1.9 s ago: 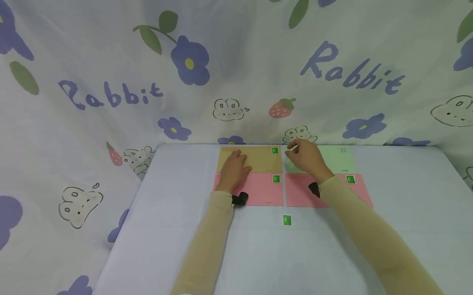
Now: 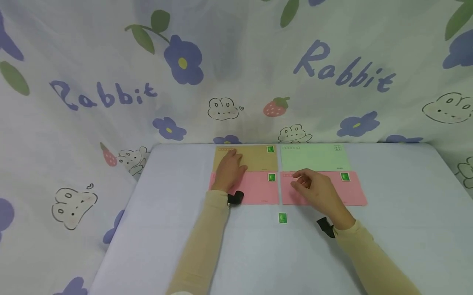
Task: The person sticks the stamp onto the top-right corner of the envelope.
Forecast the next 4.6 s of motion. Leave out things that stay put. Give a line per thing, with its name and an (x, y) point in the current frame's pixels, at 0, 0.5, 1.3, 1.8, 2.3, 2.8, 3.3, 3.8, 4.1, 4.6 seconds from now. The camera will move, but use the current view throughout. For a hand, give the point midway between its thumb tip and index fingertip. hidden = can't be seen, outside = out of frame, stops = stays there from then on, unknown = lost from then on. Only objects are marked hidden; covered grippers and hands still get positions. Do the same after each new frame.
left hand: (236, 161) (236, 161) (239, 157) (246, 154) (255, 153) (272, 154) (282, 155) (284, 158) (284, 160) (281, 163)
right hand: (287, 182) (281, 194) (274, 207) (275, 209) (275, 214) (276, 216) (276, 218) stops

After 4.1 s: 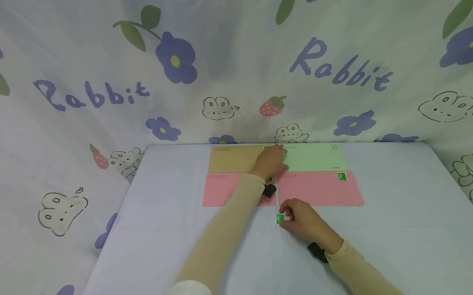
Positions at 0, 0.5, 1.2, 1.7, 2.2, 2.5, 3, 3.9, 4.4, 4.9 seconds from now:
green postage stamp: (280, 219) (281, 218) (281, 219) (280, 221) (281, 220) (281, 221) (283, 216) (295, 205) (305, 198) (309, 193)
right hand: (274, 221) (275, 222) (275, 221) (276, 220) (275, 220) (276, 221) (281, 216) (291, 204) (299, 197) (304, 192)

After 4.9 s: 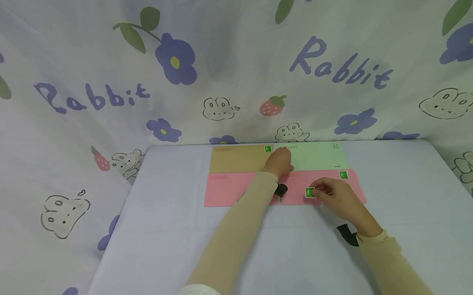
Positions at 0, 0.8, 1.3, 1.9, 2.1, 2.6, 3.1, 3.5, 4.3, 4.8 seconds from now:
green postage stamp: (310, 193) (319, 180) (322, 175) (325, 169) (327, 167) (329, 163) (332, 158) (335, 154) (339, 150) (338, 148)
right hand: (305, 191) (314, 180) (317, 174) (321, 168) (323, 166) (325, 160) (328, 156) (331, 152) (338, 147) (336, 145)

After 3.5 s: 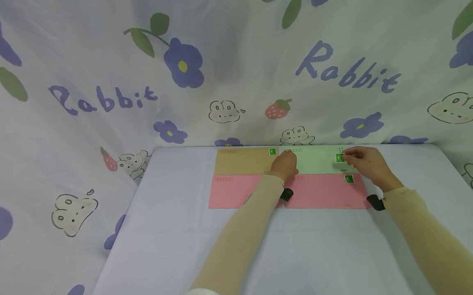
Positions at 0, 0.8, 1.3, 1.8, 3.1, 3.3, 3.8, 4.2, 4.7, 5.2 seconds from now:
right hand: (336, 155) (343, 151) (342, 148) (340, 146) stops

